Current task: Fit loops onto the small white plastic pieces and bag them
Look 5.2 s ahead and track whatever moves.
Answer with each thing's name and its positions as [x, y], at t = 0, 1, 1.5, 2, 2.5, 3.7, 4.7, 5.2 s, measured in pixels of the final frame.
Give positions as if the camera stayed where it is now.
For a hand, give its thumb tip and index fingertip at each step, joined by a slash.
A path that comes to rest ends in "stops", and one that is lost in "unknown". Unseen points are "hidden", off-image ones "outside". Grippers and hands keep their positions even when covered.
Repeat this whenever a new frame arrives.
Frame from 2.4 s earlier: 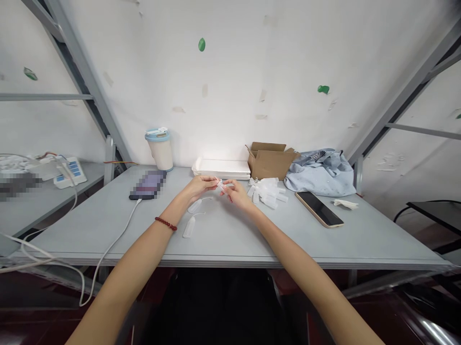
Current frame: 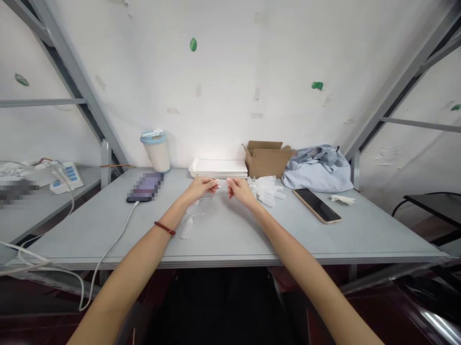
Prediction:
small white plastic piece: [187, 228] [187, 228] [187, 228] [187, 228] [187, 228] [189, 222] [218, 179] [219, 183]
left hand: [221, 181]/[218, 187] [222, 180]/[218, 190] [224, 187]/[220, 195] [217, 191]/[224, 185] [216, 192]/[225, 186] [215, 179]/[212, 181] [216, 178]/[214, 177] [217, 179]/[217, 178]
right hand: [225, 177]/[229, 190] [224, 184]/[226, 191] [226, 179]/[232, 189] [247, 173]/[247, 173] [259, 173]/[258, 170] [185, 247]/[189, 232] [224, 185]/[221, 183] [225, 185]/[224, 184]

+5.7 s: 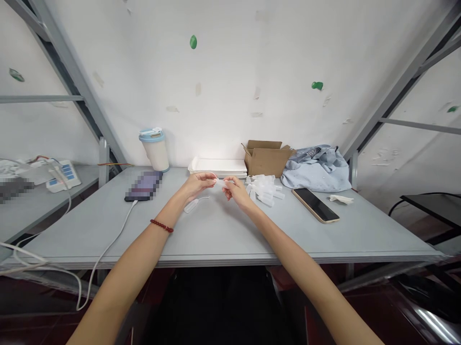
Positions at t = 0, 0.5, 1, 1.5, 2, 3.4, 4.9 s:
left hand: [218, 182]/[216, 178] [219, 177]/[216, 188] [219, 182]/[219, 182] [220, 182]/[219, 187] [223, 184]/[221, 188] [223, 186]/[221, 191] [216, 186]/[218, 186]
right hand: [225, 182]/[225, 181] [224, 179]/[225, 181] [225, 178]/[226, 181] [225, 178]/[225, 182] [229, 176]/[227, 182] [223, 181]/[228, 193] [190, 214]/[190, 210]

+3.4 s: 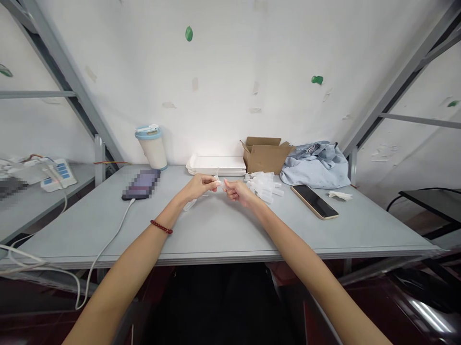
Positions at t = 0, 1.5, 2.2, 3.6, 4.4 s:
small white plastic piece: [189, 205] hidden [205, 195] [212, 178] [220, 183]
left hand: [221, 183]/[220, 188] [215, 183]/[217, 184] [202, 182]/[203, 182] [210, 175]/[212, 173] [220, 181]/[218, 182]
right hand: [221, 178]/[227, 190] [188, 212]/[188, 208] [199, 206]/[199, 206] [213, 189]/[210, 188] [227, 177]/[225, 182]

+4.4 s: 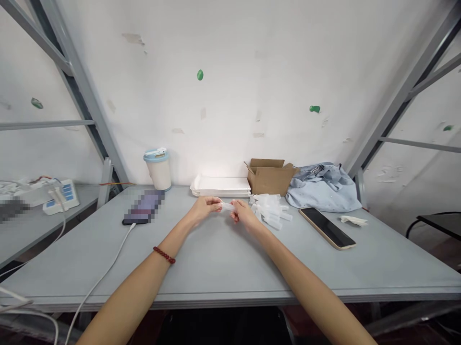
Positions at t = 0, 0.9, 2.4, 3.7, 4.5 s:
right hand: [232, 200]/[230, 205] [233, 196]/[232, 206] [231, 196]/[232, 205] [229, 199]/[239, 210] [230, 200]/[236, 212]

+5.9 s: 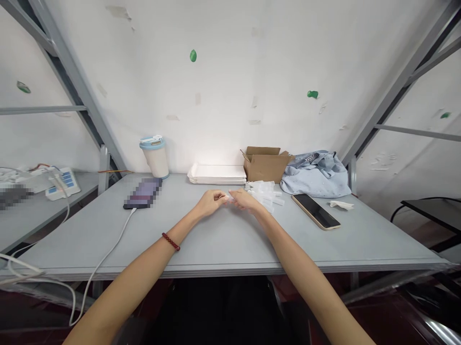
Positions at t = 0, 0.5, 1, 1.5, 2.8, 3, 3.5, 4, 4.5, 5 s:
small white plastic piece: [228, 198] [227, 190] [229, 189] [228, 191] [227, 194] [226, 195] [226, 191] [226, 194] [226, 194] [213, 191]
left hand: [231, 198]/[229, 202] [222, 189]/[220, 195] [225, 192]/[222, 195] [225, 189]/[223, 193] [226, 195]/[222, 199] [226, 196]/[222, 200] [223, 187]/[223, 192] [225, 193]/[221, 197] [225, 194]/[221, 198] [208, 189]/[205, 191]
right hand: [226, 190]/[231, 202] [235, 181]/[239, 193] [236, 179]/[240, 193] [233, 182]/[235, 195] [232, 185]/[233, 199] [232, 186]/[233, 199] [233, 182]/[236, 195] [232, 184]/[234, 197] [230, 184]/[235, 197] [254, 186]/[253, 189]

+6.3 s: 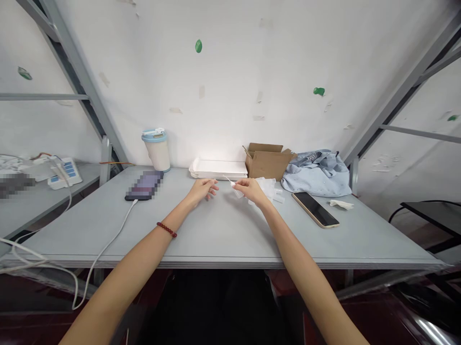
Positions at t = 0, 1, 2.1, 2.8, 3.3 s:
small white plastic piece: [236, 189] [229, 189] [224, 190] stops
left hand: [216, 181]/[218, 183] [223, 184]/[220, 189] [224, 185]/[221, 189] [223, 184]/[220, 189] [223, 188]/[221, 192]

